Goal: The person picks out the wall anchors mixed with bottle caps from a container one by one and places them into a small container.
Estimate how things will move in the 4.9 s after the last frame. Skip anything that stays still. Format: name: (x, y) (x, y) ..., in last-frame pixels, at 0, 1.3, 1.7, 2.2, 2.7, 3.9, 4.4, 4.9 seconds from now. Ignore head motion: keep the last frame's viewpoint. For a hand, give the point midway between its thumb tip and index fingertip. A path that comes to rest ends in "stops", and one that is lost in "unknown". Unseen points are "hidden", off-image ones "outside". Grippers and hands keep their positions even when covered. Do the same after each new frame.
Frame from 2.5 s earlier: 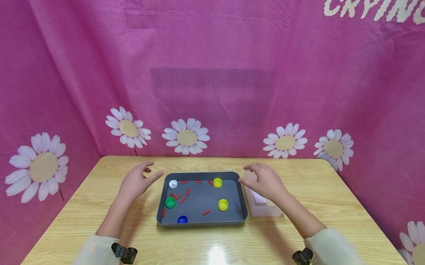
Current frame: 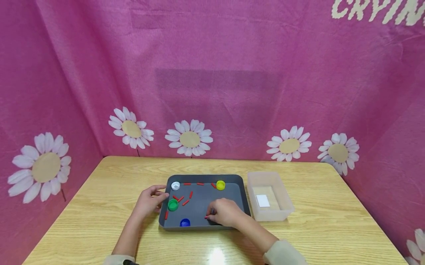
red wall anchor: (207, 217) (227, 196) (237, 191) (249, 184) (261, 178) (267, 181) (264, 188) (264, 188)
right hand: (210, 214) (230, 196) (240, 190) (251, 184) (263, 178) (269, 176) (268, 175) (262, 174)

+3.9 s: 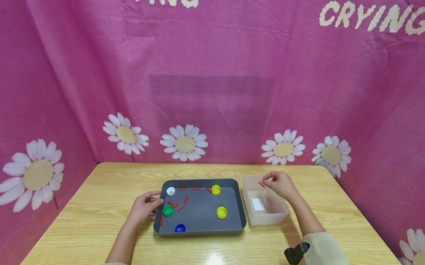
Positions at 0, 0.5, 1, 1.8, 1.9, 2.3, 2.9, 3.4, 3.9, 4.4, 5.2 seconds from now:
right hand: (264, 179) (263, 178) (257, 177) (244, 175) (242, 175) (236, 176) (227, 177) (219, 182) (213, 186) (210, 190) (210, 190)

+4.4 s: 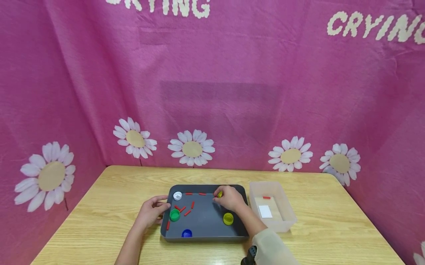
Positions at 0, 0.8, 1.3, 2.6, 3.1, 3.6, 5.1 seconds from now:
red wall anchor: (215, 196) (215, 196) (215, 198) (218, 191) (222, 191) (232, 188) (261, 187)
right hand: (216, 195) (217, 195) (217, 197) (221, 191) (225, 190) (234, 187) (264, 186)

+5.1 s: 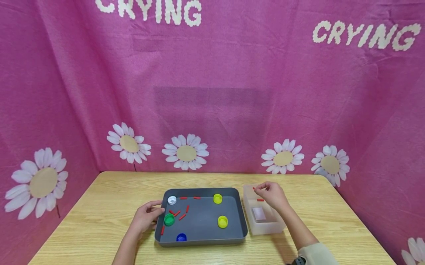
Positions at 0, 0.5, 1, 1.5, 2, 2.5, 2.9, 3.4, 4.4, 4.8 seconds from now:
red wall anchor: (254, 188) (256, 190) (256, 189) (250, 201) stops
right hand: (257, 188) (259, 190) (259, 189) (258, 188) (249, 184) (235, 183) (223, 186) (209, 190) (197, 197) (198, 198)

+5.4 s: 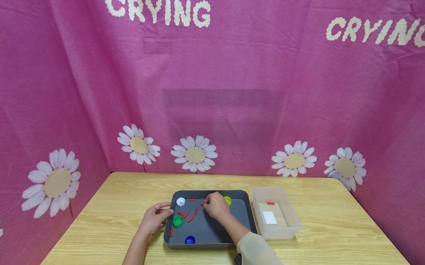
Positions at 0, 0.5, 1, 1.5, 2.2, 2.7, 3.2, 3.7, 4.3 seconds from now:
red wall anchor: (203, 204) (204, 201) (207, 201) (216, 198) (235, 192) (254, 194) (271, 197) (274, 199) (273, 200)
right hand: (208, 202) (208, 200) (211, 200) (221, 198) (238, 192) (257, 194) (274, 197) stops

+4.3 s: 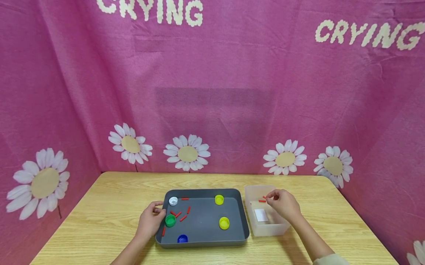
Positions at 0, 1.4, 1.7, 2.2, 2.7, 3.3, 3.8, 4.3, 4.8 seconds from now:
red wall anchor: (265, 197) (273, 213) stops
right hand: (267, 197) (267, 194) (267, 193) (263, 189) (247, 186) (224, 189) (207, 197) (198, 205) (193, 207)

